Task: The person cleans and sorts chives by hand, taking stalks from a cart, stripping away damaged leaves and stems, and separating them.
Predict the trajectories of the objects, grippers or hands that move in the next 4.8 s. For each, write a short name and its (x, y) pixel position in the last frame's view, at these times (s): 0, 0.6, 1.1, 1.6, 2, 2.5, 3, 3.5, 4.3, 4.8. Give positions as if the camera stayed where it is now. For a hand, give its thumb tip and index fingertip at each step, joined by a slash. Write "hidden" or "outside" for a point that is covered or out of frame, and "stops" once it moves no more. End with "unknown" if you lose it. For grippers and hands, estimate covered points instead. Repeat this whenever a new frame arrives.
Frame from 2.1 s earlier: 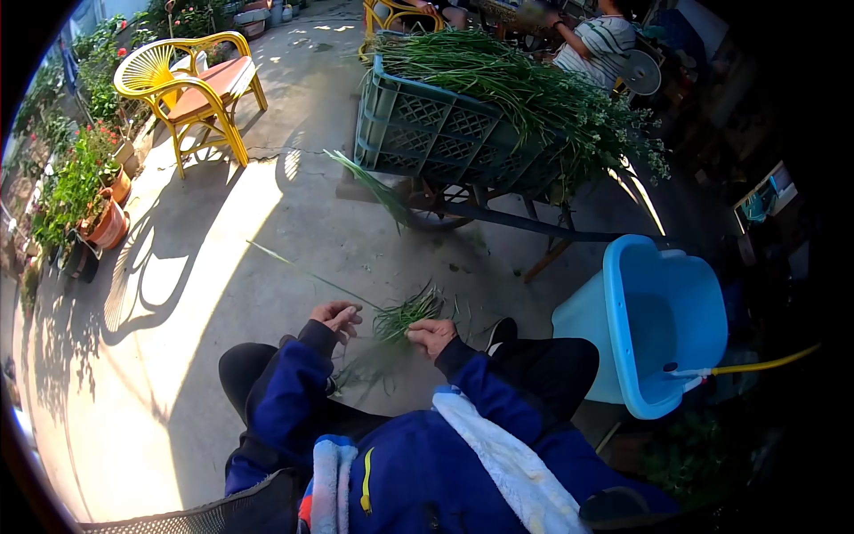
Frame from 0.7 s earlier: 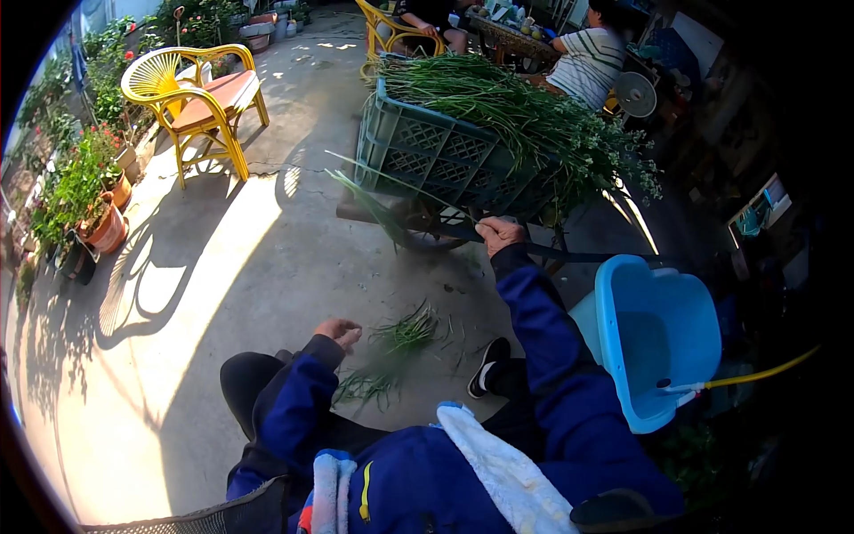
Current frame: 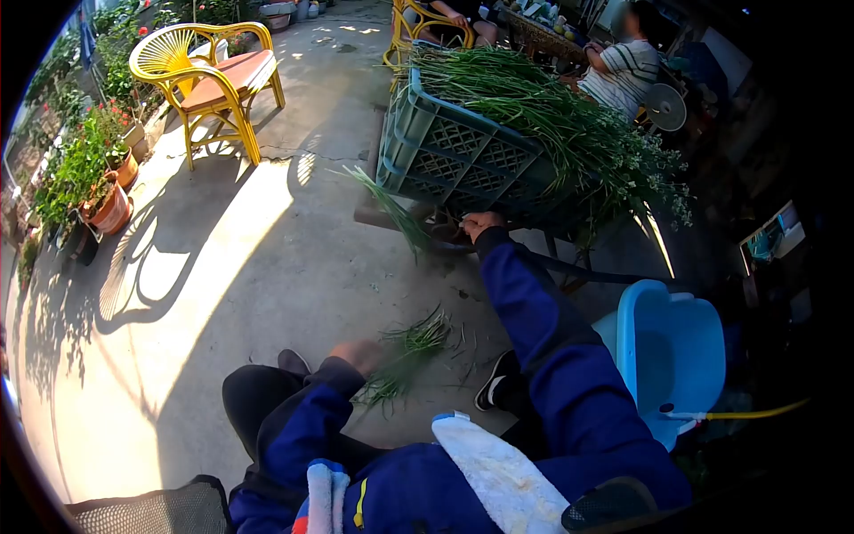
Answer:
long single chive stalk: (430, 222) hidden hidden hidden hidden hidden (411, 178) (392, 320) (558, 324) (466, 310)
small bundle of cleaned chives: (391, 208) (391, 208) (384, 194) (374, 201) (378, 203) (386, 211) stops
left hand: (380, 356)/(378, 349) (381, 360)/(376, 354) (380, 362)/(375, 352) (380, 362)/(374, 353) (381, 362)/(376, 351) (381, 363)/(375, 352) (376, 356)/(370, 343) (370, 341)/(376, 340) (273, 312)/(280, 310) (394, 355)/(386, 328)
right hand: (465, 224)/(465, 222) (459, 222)/(460, 210) (389, 208)/(405, 205) (379, 208)/(381, 200) (390, 206)/(392, 200) (407, 200)/(408, 197) (435, 191)/(433, 184) (434, 322)/(418, 320) (588, 312)/(588, 298) (523, 336)/(523, 323)

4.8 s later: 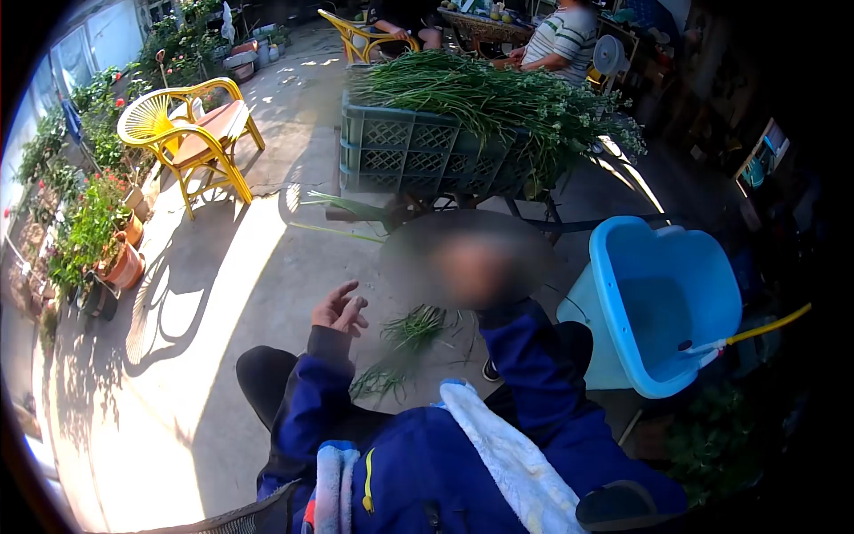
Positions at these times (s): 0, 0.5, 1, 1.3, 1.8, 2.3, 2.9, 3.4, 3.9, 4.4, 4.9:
long single chive stalk: (387, 240) (372, 279) (347, 320) (307, 315) (334, 277) (512, 229) (545, 245) (545, 248) (541, 246) (543, 242) (546, 237)
left hand: (356, 301)/(349, 283) (239, 304)/(250, 300) (216, 315)/(230, 316) (268, 298)/(280, 294) (352, 282)/(360, 291) (383, 332)/(385, 322) (367, 368)/(360, 355) (367, 371)/(359, 359) stops
right hand: (440, 253)/(439, 244) (450, 254)/(450, 244) (475, 308)/(474, 303) (455, 362)/(451, 360) (445, 361)/(439, 355) (588, 321)/(589, 323) (595, 305)/(596, 305) (576, 292)/(578, 292) (556, 275)/(559, 278) (554, 277)/(554, 276) (555, 259)/(558, 246)

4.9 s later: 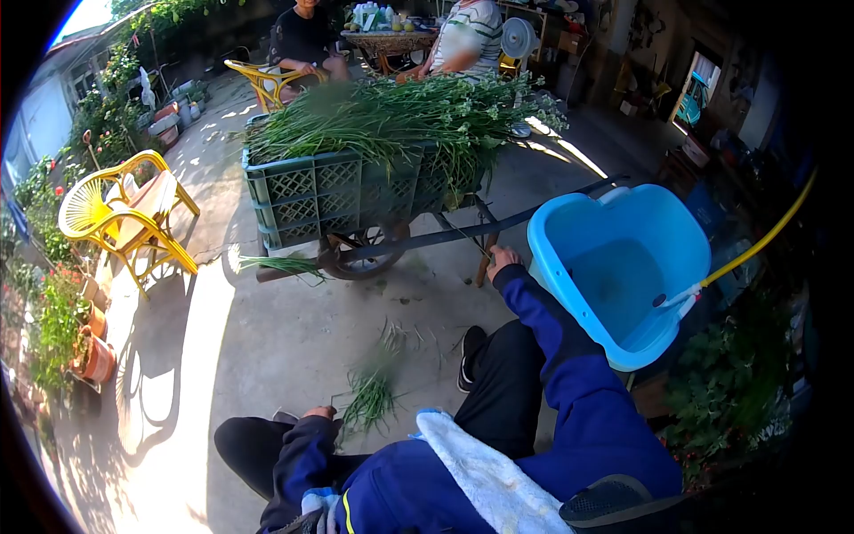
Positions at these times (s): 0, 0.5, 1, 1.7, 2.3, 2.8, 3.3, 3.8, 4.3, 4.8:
handful of untrimmed chives: hidden hidden hidden hidden (265, 60) (257, 139) (288, 84) (268, 91) (279, 134) (284, 107)
left hand: (342, 422)/(332, 412) (342, 418)/(333, 409) (342, 414)/(333, 406) (342, 410)/(334, 405) (330, 379)/(324, 369) (327, 351)/(330, 351) (333, 357)/(335, 357) stops
right hand: (493, 263)/(493, 249) (390, 174)/(384, 157) (288, 129)/(285, 114) (234, 157)/(233, 151) (259, 69)/(260, 60) (259, 151)/(258, 139) (276, 77)/(282, 76) (268, 96)/(268, 87) (288, 144)/(282, 133) (284, 122)/(288, 107)

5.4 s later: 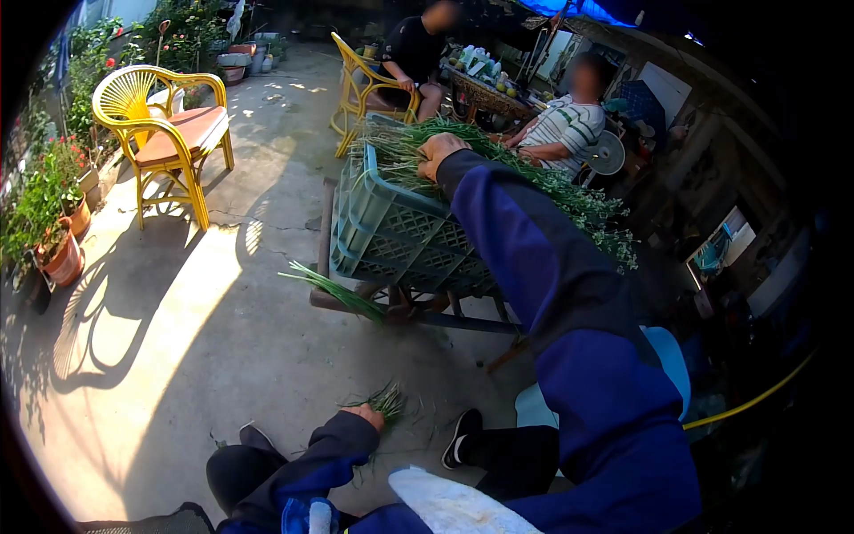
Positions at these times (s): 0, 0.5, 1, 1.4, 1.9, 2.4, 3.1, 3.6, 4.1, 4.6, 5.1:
handful of untrimmed chives: (426, 160) (431, 155) (443, 181) (468, 158) (467, 155) (398, 430) (413, 468) (413, 471) (402, 462) (400, 473) (396, 463)
left hand: (374, 422)/(372, 422) (375, 426)/(372, 424) (376, 426)/(373, 425) (379, 430)/(375, 423) (375, 430)/(371, 423) (354, 402)/(352, 382) (423, 485)/(426, 478) (422, 491)/(425, 484) (412, 479)/(413, 479) (406, 481)/(404, 483) (391, 478)/(393, 479)
right hand: (424, 168)/(426, 157) (420, 168)/(432, 156) (441, 198)/(452, 186) (462, 159)/(467, 157) (452, 149)/(456, 146) (393, 408)/(389, 402) (433, 419)/(424, 426) (411, 442)/(408, 441) (400, 451)/(398, 445) (429, 444)/(426, 440) (449, 432)/(449, 436)

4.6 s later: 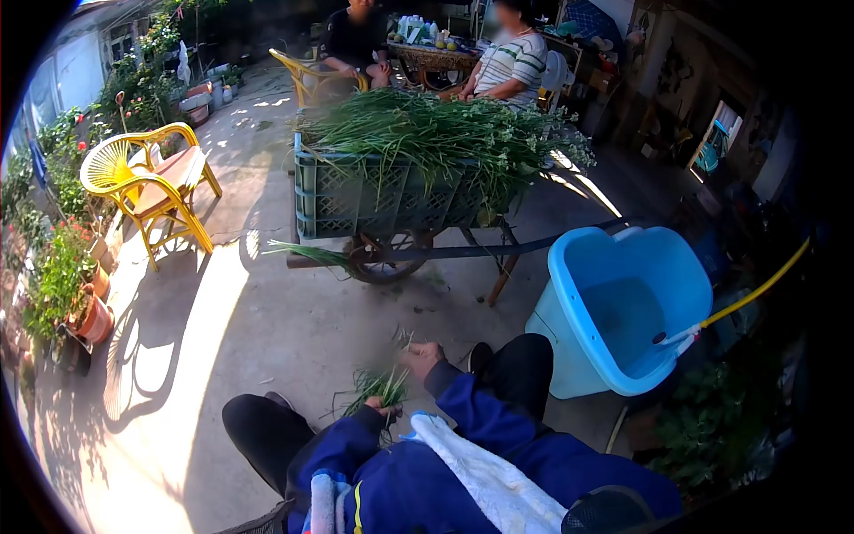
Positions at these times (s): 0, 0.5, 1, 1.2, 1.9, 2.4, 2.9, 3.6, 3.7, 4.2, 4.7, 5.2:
handful of untrimmed chives: (386, 395) (384, 389) (341, 376) (336, 373) (353, 378) stops
left hand: (399, 406)/(399, 410) (392, 410)/(394, 411) (356, 379)/(355, 383) (350, 371)/(355, 376) (372, 385)/(371, 380) (365, 379)/(364, 375) (369, 382)/(364, 376) (373, 381)/(366, 377) (374, 381)/(366, 377) (373, 381)/(369, 377) (362, 377)/(362, 375) (365, 381)/(365, 380)
right hand: (399, 359)/(398, 356) (415, 345)/(418, 350) (505, 274)/(503, 273) (454, 306)/(452, 301) (383, 361)/(384, 360) (391, 362)/(382, 360) (386, 367)/(384, 365) (378, 376)/(377, 372) (377, 373)/(377, 371) (385, 372)/(386, 365) (411, 339)/(412, 337) (371, 375)/(376, 372)

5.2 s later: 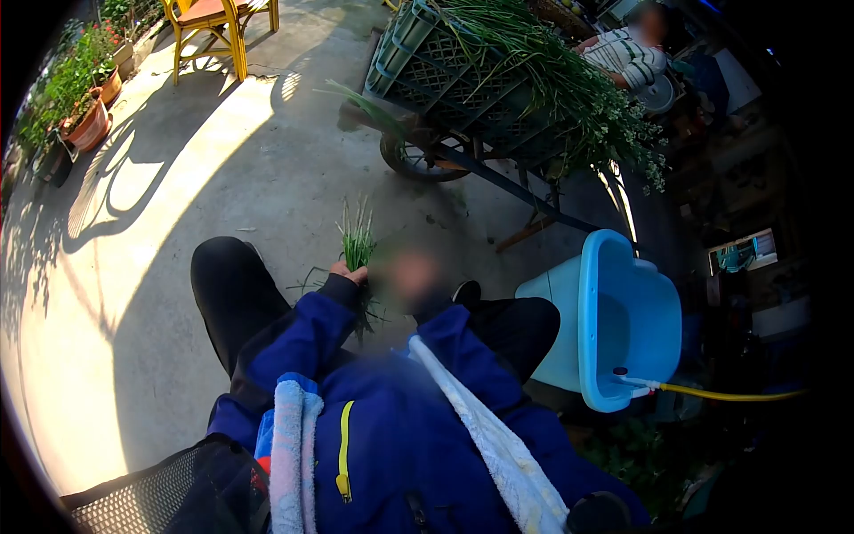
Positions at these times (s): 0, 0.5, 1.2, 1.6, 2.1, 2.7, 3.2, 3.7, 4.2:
handful of untrimmed chives: (356, 259) (359, 261) (355, 258) (357, 257) (358, 258) (379, 263) (371, 259) stops
left hand: (370, 270)/(369, 270) (377, 271)/(375, 266) (372, 269)/(368, 266) (377, 270)/(373, 264) (378, 271)/(378, 266) (392, 284)/(399, 281) (384, 272)/(389, 267) (380, 272)/(385, 268) (374, 269)/(387, 255)
right hand: (385, 267)/(391, 267) (388, 274)/(387, 267) (471, 240)/(470, 242) (463, 246)/(464, 243) (481, 217)/(478, 213) (410, 238)/(409, 234) (429, 241)/(430, 240) (426, 244)/(428, 241) (406, 256)/(408, 253)

